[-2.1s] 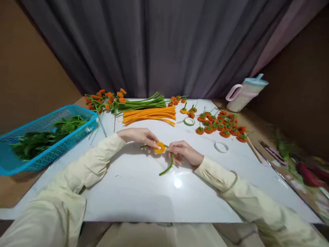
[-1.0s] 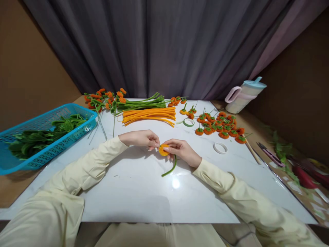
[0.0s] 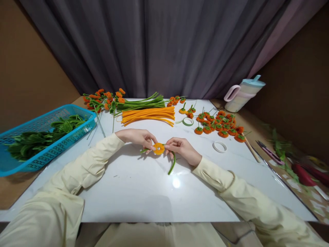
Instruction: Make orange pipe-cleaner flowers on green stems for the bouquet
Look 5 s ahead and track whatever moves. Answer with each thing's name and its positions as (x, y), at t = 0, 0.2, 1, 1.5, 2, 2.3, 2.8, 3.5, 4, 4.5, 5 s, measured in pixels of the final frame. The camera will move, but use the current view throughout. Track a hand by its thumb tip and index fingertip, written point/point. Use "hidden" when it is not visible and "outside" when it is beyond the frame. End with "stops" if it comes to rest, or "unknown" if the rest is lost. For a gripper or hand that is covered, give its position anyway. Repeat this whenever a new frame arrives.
orange pipe-cleaner flower with long green stem: (159, 149) (158, 150) (159, 154) (157, 154) (161, 152) (160, 151) (159, 151) (164, 139) (166, 146) (166, 142) (166, 141)
left hand: (157, 151)/(158, 150) (153, 151)/(158, 148) (164, 154)/(165, 155) (163, 154)/(162, 155) (162, 149)/(163, 150) (166, 151)/(165, 153) (164, 150)/(164, 152) (166, 140)/(166, 139) (161, 148)/(165, 148) (162, 138)/(159, 146) (165, 137)/(165, 146)
right hand: (165, 146)/(166, 147) (165, 148)/(167, 149) (165, 149)/(167, 150) (166, 151)/(168, 153) (167, 148)/(169, 148) (167, 146)/(169, 148) (167, 147)/(169, 149) (171, 136)/(170, 145) (169, 145)/(167, 150) stops

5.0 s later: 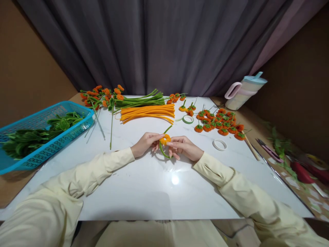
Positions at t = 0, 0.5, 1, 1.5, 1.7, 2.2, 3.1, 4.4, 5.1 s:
right hand: (168, 143)/(168, 149) (168, 143)/(168, 148) (168, 142)/(169, 145) (168, 142)/(172, 135) (168, 142)/(172, 135) (168, 143)/(173, 136) (169, 142)/(167, 139) (171, 143)/(164, 142) (171, 142)/(165, 143)

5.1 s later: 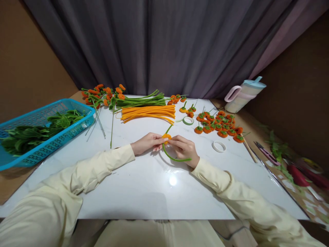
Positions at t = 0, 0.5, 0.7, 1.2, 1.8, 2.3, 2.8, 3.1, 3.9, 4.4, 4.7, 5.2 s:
right hand: (172, 143)/(165, 143) (171, 143)/(167, 140) (170, 144)/(169, 140) (170, 144)/(167, 143) (170, 144)/(167, 142) (164, 149)/(168, 143) (164, 148)/(169, 143) (165, 147)/(169, 144) (167, 146)/(167, 144) (166, 145)/(169, 142) (169, 145)/(169, 141) (171, 142)/(169, 141)

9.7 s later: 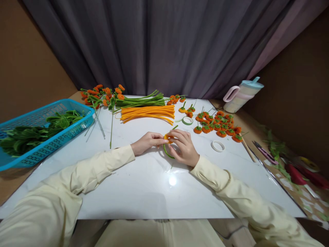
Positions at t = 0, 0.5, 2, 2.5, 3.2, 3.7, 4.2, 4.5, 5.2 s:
left hand: (168, 142)/(166, 145) (168, 142)/(167, 145) (165, 136)/(165, 140) (164, 132)/(164, 132) (166, 137)/(168, 136) (166, 136)/(167, 138) stops
right hand: (171, 145)/(167, 142) (170, 145)/(167, 142) (172, 144)/(168, 138) (174, 133)/(172, 132) (168, 143)/(169, 135) (169, 142)/(168, 135) (169, 140)/(169, 134) (167, 146)/(165, 135) (165, 149)/(164, 135)

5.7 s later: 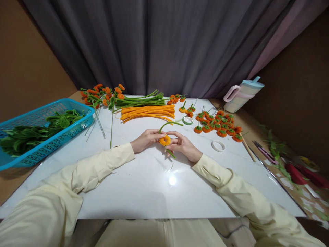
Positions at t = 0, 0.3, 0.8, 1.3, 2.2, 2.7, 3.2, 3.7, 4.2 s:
orange pipe-cleaner flower with long green stem: (165, 141) (166, 138) (165, 138) (165, 137) (163, 134) (166, 136) (165, 136) (165, 139) (165, 141)
left hand: (166, 136)/(167, 136) (169, 141)/(169, 138) (169, 139)/(168, 139) (168, 138)/(167, 138) (165, 134)/(166, 132) (167, 134)/(171, 134) (167, 132)/(171, 134) (167, 135)/(172, 133) (168, 142)/(169, 144)
right hand: (166, 148)/(165, 135) (168, 146)/(167, 134) (167, 146)/(166, 134) (169, 146)/(166, 133) (168, 145)/(166, 134) (170, 143)/(164, 137) (168, 140)/(166, 137) (168, 139)/(168, 139) (170, 142)/(169, 141)

